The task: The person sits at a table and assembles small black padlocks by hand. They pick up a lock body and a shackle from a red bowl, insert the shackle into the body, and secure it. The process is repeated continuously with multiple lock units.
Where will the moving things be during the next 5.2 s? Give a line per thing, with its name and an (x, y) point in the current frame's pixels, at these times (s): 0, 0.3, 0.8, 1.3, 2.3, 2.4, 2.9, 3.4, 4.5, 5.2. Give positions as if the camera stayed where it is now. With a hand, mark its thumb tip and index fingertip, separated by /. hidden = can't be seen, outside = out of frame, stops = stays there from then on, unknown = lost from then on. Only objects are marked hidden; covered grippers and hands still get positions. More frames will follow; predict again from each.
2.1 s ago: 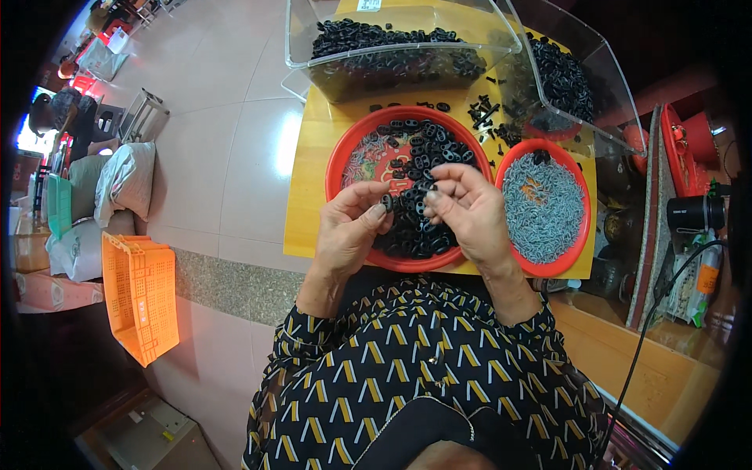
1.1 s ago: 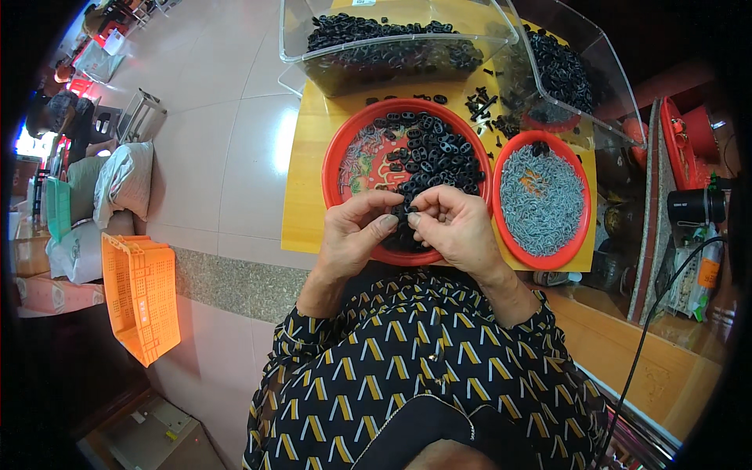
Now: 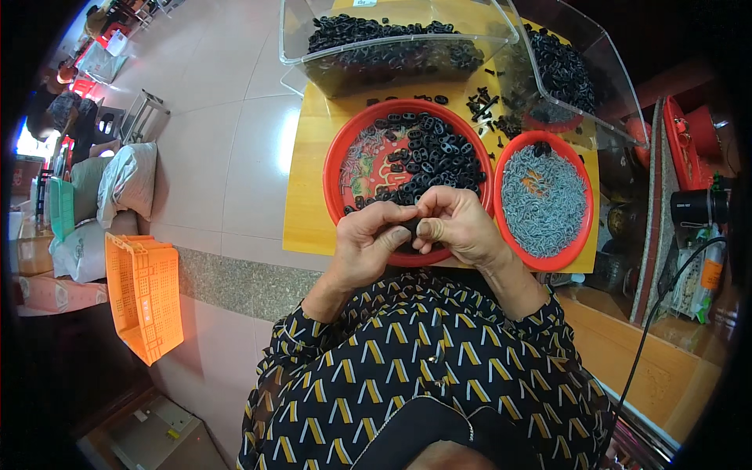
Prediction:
small black lock insert: hidden hidden hidden hidden hidden hidden (412, 205) (413, 205) (416, 211) (446, 193)
left hand: (404, 230)/(414, 213) (401, 223)/(410, 201) (394, 224)/(396, 195) (377, 165)/(377, 155) (365, 179)/(365, 166) (368, 179)/(368, 173) (395, 204)/(400, 200) (399, 204)/(405, 202) (409, 211)/(411, 215) (359, 193)/(361, 181)
right hand: (417, 226)/(416, 216) (416, 216)/(413, 208) (407, 220)/(410, 225) (444, 139)/(439, 135) (396, 173)/(393, 167) (397, 172)/(397, 167) (425, 204)/(420, 197) (421, 211)/(418, 199) (419, 214)/(417, 210) (447, 197)/(447, 190)

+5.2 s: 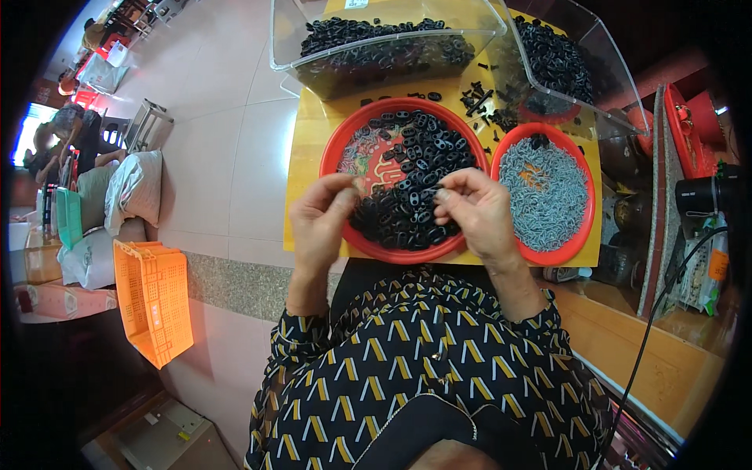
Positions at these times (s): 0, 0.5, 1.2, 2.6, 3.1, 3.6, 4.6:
small black lock insert: (439, 189) (440, 195) (418, 195) (409, 202) (419, 197) (416, 199) (407, 208)
left hand: (353, 193)/(355, 181) (375, 197)/(381, 191) (387, 204)/(390, 187) (390, 213)/(390, 188) (389, 215)/(390, 190) (391, 217)/(391, 191) (398, 223)/(398, 199)
right hand: (441, 193)/(440, 186) (443, 199)/(440, 192) (423, 194)/(419, 193) (417, 202)/(414, 196) (423, 193)/(419, 192) (428, 198)/(423, 191) (414, 210)/(410, 200)

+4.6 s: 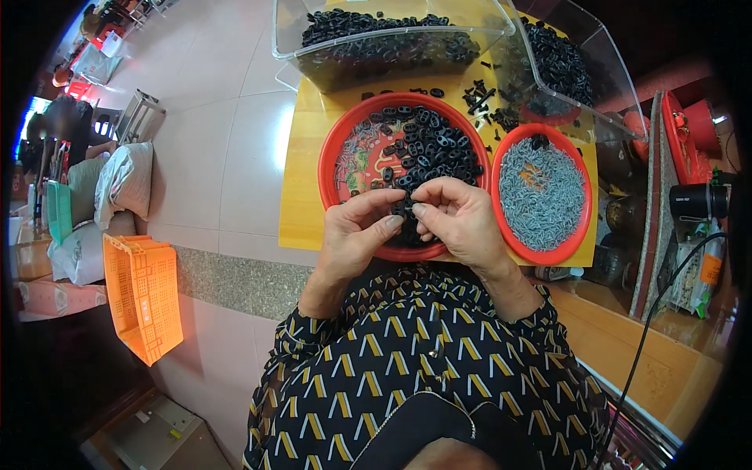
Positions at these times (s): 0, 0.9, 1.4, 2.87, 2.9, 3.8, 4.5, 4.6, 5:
left hand: (400, 220)/(400, 196) (405, 227)/(412, 202) (407, 221)/(414, 197) (336, 189)/(337, 175) (336, 185)/(339, 174) (341, 171)/(349, 164) (361, 169)/(357, 159) (362, 168)/(359, 158) (353, 173)/(352, 164)
right hand: (417, 207)/(413, 197) (423, 215)/(420, 209) (415, 207)/(409, 200) (447, 144)/(447, 141) (422, 164)/(425, 160) (393, 183)/(397, 180) (398, 191)/(398, 187) (398, 190)/(397, 187) (406, 164)/(404, 160)

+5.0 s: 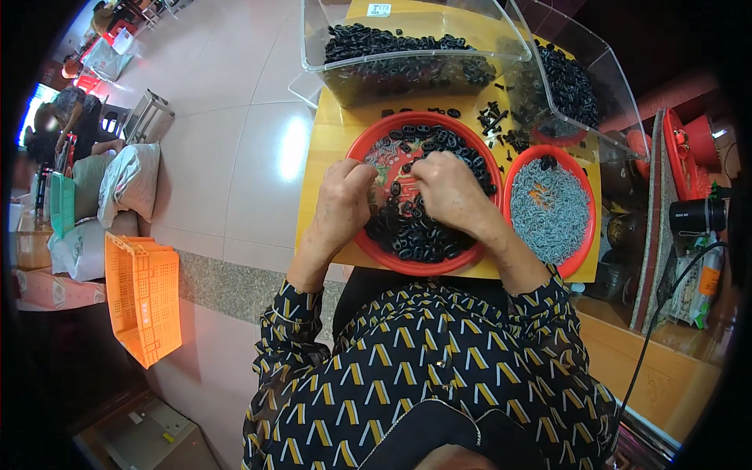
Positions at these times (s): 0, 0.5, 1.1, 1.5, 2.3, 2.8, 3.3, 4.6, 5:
left hand: (373, 187)/(372, 179) (367, 179)/(372, 175) (382, 189)/(381, 179) (389, 196)/(387, 184) (391, 192)/(391, 194) (379, 186)/(382, 190) (402, 208)/(406, 208) (415, 220)/(413, 208) (418, 220)/(419, 209)
right hand: (423, 180)/(421, 177) (412, 170)/(409, 163) (405, 195)/(403, 193) (404, 197)/(404, 191) (400, 193)/(397, 196) (413, 165)/(415, 165) (429, 217)/(426, 205) (429, 225)/(433, 219) (433, 221)/(434, 216)

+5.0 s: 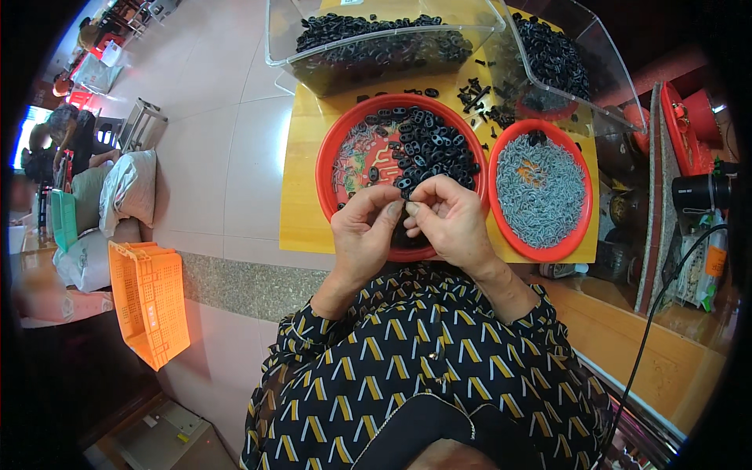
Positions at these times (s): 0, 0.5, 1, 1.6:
small black lock insert: (405, 206) (429, 196) (428, 194) (412, 198)
left hand: (395, 205)/(396, 193) (369, 176)/(366, 170) (385, 192)/(384, 182) (375, 205)/(381, 186)
right hand: (411, 205)/(412, 200) (434, 193)/(430, 192) (433, 191)/(429, 188) (420, 198)/(415, 189)

